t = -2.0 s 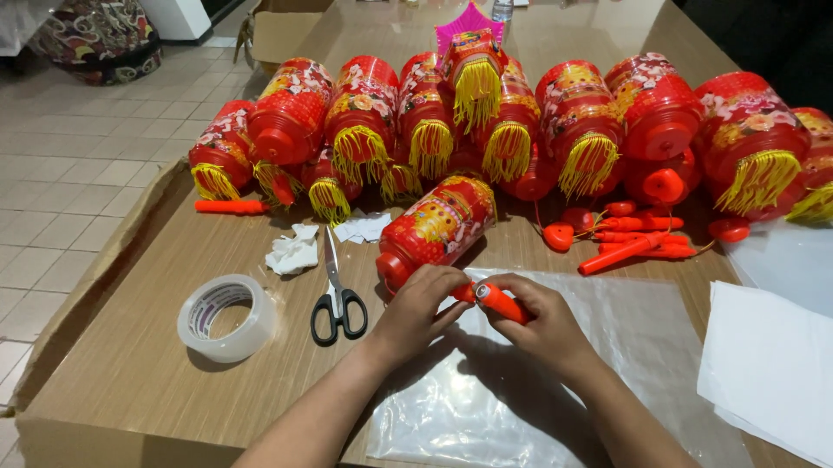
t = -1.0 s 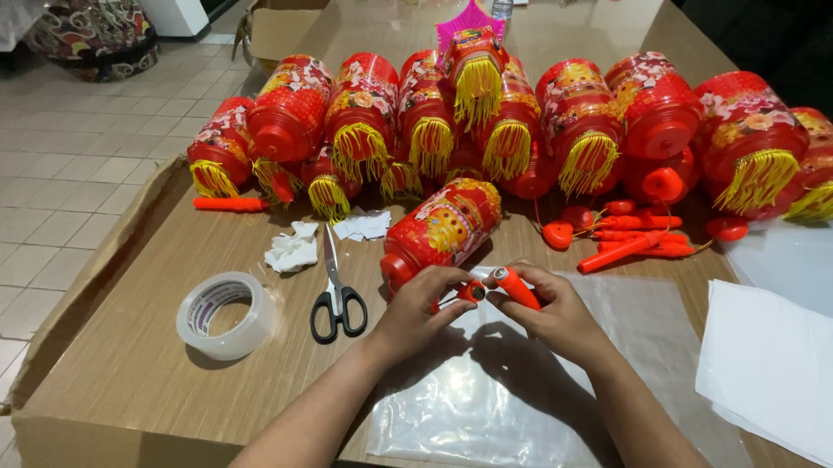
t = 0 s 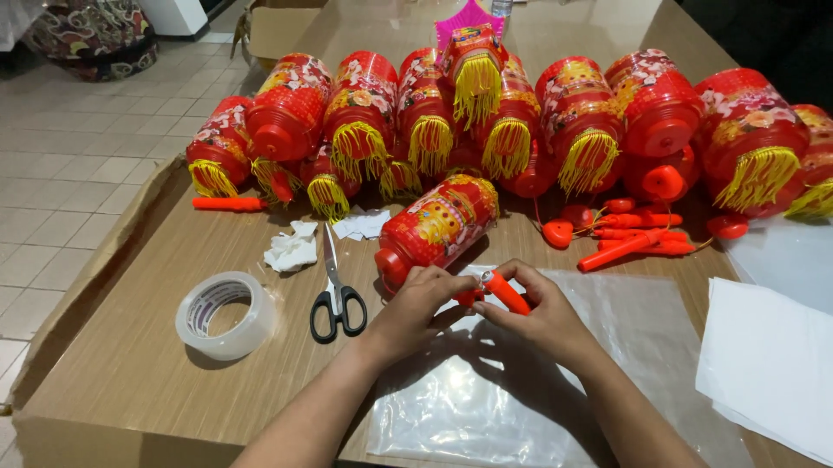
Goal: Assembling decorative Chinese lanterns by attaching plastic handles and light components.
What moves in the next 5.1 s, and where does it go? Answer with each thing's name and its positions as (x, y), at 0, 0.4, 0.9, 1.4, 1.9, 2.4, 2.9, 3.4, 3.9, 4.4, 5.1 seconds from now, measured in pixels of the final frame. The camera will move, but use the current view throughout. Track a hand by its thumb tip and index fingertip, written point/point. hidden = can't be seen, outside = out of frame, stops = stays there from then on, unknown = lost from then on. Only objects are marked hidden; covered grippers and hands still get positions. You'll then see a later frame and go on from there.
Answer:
red plastic handle tube: (508, 294) (510, 295) (507, 293) (502, 297) (506, 294) (509, 298) (529, 280) (525, 293) stops
red handle cap with wire: (467, 296) (473, 302) (469, 299) (463, 292) (463, 291) (466, 299) (460, 296) (450, 314) (452, 315) (452, 316) (445, 309)
small AA battery: (487, 277) (492, 270) (487, 273) (481, 282) (486, 280) (491, 283) (516, 257) (511, 264) stops
left hand: (467, 315)/(478, 280) (466, 315)/(482, 282) (467, 316)/(485, 274) (466, 305)/(469, 265) (463, 302)/(463, 260) (468, 310)/(468, 267) (465, 309)/(469, 274) (478, 317)/(482, 291) (472, 310)/(475, 287) (483, 314)/(481, 294) (482, 313)/(483, 286)
right hand: (479, 310)/(485, 288) (480, 311)/(487, 287) (487, 307)/(492, 273) (485, 316)/(477, 279) (484, 310)/(478, 282) (478, 312)/(481, 298) (497, 297)/(501, 279) (487, 307)/(493, 287) (486, 306)/(489, 291) (488, 307)/(496, 286) (485, 306)/(484, 294)

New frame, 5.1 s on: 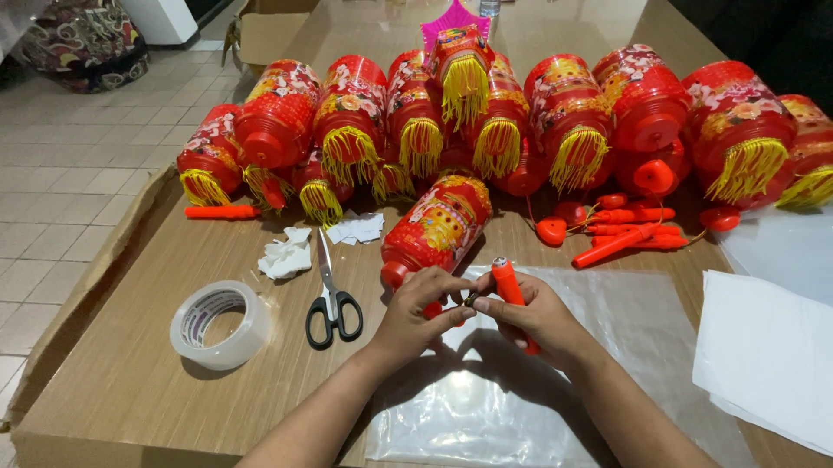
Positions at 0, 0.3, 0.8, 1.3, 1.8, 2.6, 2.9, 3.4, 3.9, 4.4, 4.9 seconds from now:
red plastic handle tube: (513, 295) (515, 294) (515, 295) (509, 295) (506, 297) (498, 309) (497, 309) (493, 311) (494, 314) (488, 311) (492, 301)
small AA battery: (500, 261) (503, 262) (502, 263) (494, 262) (490, 267) (462, 303) (462, 305) (459, 309) hidden hidden hidden
left hand: (474, 313)/(474, 286) (475, 314)/(474, 290) (446, 336)/(454, 293) (465, 314)/(469, 297) (466, 317)/(474, 299) (456, 311)/(461, 295) (453, 315)/(457, 301) (455, 320)/(458, 304) (467, 324)/(467, 309) (466, 327)/(468, 302) (441, 342)/(450, 310)
right hand: (477, 306)/(477, 294) (480, 306)/(481, 293) (478, 307)/(479, 294) (474, 312)/(475, 290) (472, 315)/(478, 295) (485, 322)/(475, 298) (485, 323)/(474, 299) (481, 324)/(472, 299) (470, 323)/(465, 314) (462, 316)/(471, 325) (473, 305)/(485, 321)

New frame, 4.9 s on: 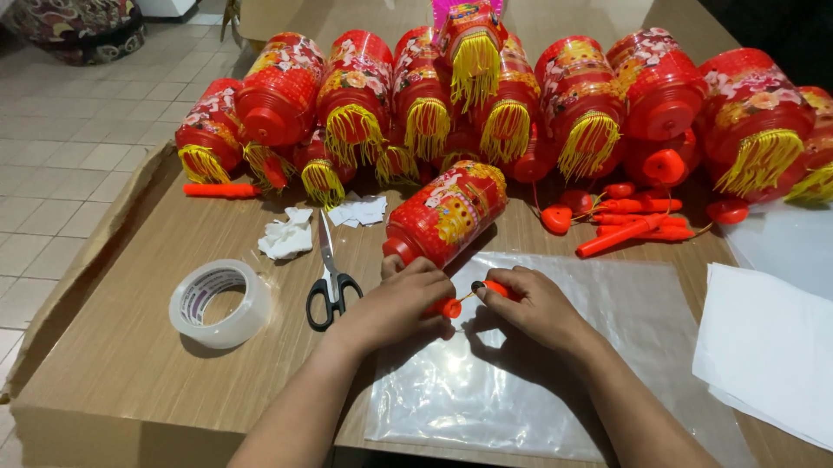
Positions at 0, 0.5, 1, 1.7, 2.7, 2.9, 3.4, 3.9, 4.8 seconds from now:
red plastic handle tube: (497, 289) (494, 289) (494, 297) (497, 289) (513, 286) (513, 285) (525, 284) stops
red handle cap with wire: (448, 308) (455, 287) (453, 287) (448, 281) (452, 291) (456, 293) (457, 285) (464, 285) (464, 278)
small AA battery: hidden hidden hidden (471, 283) (501, 273) (501, 269) (518, 250) stops
left hand: (443, 329)/(454, 297) (461, 305)/(464, 278) (453, 301)/(452, 286) (446, 291)/(451, 272) (452, 295)/(459, 287) (453, 297)/(460, 288) (455, 300)/(462, 277) (466, 301)/(472, 279) (465, 294)/(473, 271)
right hand: (478, 292)/(488, 308) (474, 289)/(486, 307) (478, 318)/(482, 306) (481, 301)/(476, 283) (467, 303)/(461, 285) (463, 307)/(460, 293) (484, 287)/(486, 277) (479, 288)/(478, 278) (484, 279)/(484, 269)

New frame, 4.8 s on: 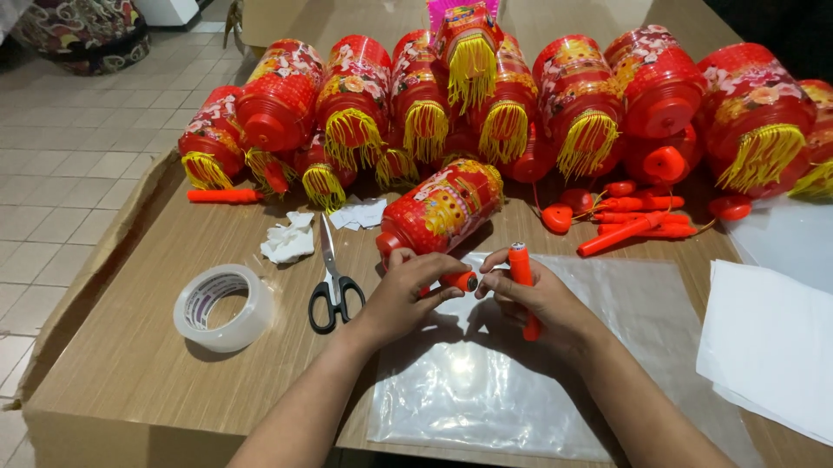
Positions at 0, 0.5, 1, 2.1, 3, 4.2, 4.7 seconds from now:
red plastic handle tube: (525, 283) (523, 284) (522, 283) (505, 297) (507, 297) (490, 295) (487, 292)
left hand: (464, 295)/(471, 272) (463, 296)/(469, 271) (460, 299)/(468, 275) (464, 300)/(469, 280) (461, 296)/(468, 278) (454, 285)/(460, 283) (453, 278)/(462, 274)
right hand: (483, 279)/(483, 270) (478, 292)/(482, 275) (483, 292)/(488, 275) (498, 309)/(488, 277) (495, 310)/(485, 283) (483, 309)/(473, 285) (473, 303)/(467, 280)

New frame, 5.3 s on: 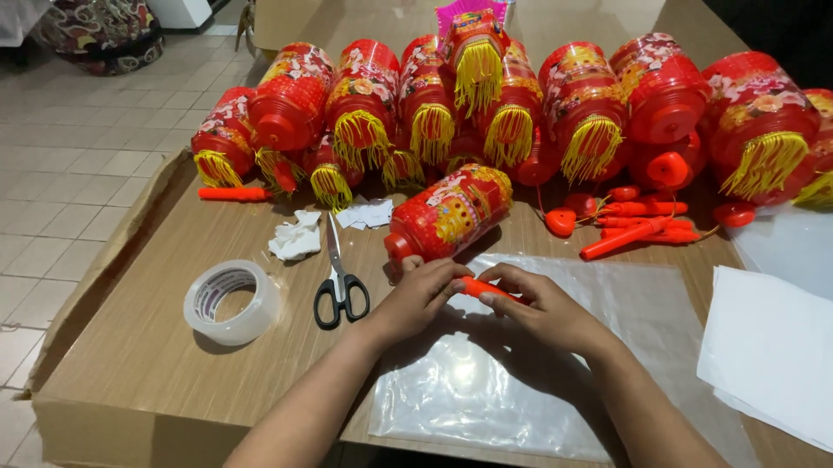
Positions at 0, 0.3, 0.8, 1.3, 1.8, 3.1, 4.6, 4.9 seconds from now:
red plastic handle tube: (488, 290) (496, 296) (500, 284) (496, 285) (498, 285) (484, 289) (498, 272) (497, 273)
red handle cap with wire: (461, 282) (465, 286) (463, 281) (463, 277) (464, 278) (453, 280) (460, 307) (460, 307)
right hand: (480, 292)/(469, 283) (484, 308)/(479, 293) (492, 303)/(491, 276) (498, 295)/(486, 279) (494, 295)/(484, 274) (476, 297)/(465, 277) (508, 283)/(491, 263) (507, 280)/(491, 262)

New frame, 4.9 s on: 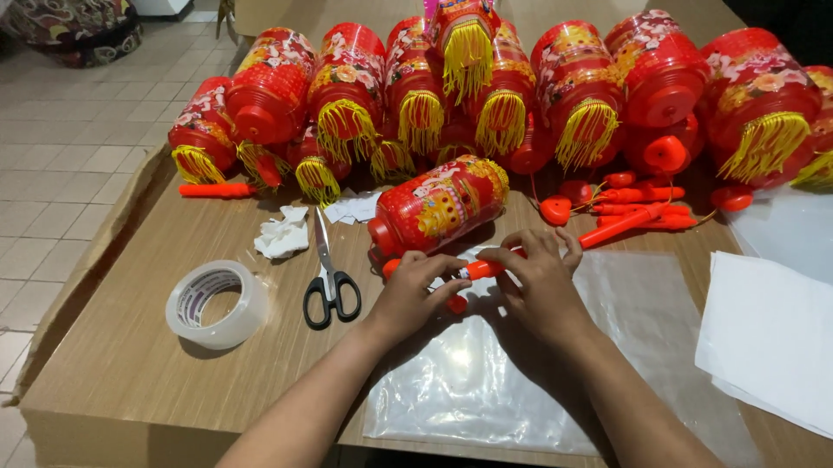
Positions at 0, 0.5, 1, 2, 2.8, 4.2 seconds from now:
red plastic handle tube: (491, 266) (515, 245) (497, 254) (494, 255) (533, 227) (534, 249)
small AA battery: (461, 273) (327, 201) (340, 223) (350, 236) (350, 236) hidden
left hand: (466, 287)/(466, 264) (341, 197)/(332, 198) (355, 221)/(344, 221) (469, 290)/(468, 250) (325, 197)/(310, 197) (366, 215)/(359, 204)
right hand: (501, 273)/(484, 255) (503, 253)/(503, 228) (489, 273)/(487, 244) (496, 275)/(477, 259) (526, 238)/(532, 214) (529, 263)/(533, 238)

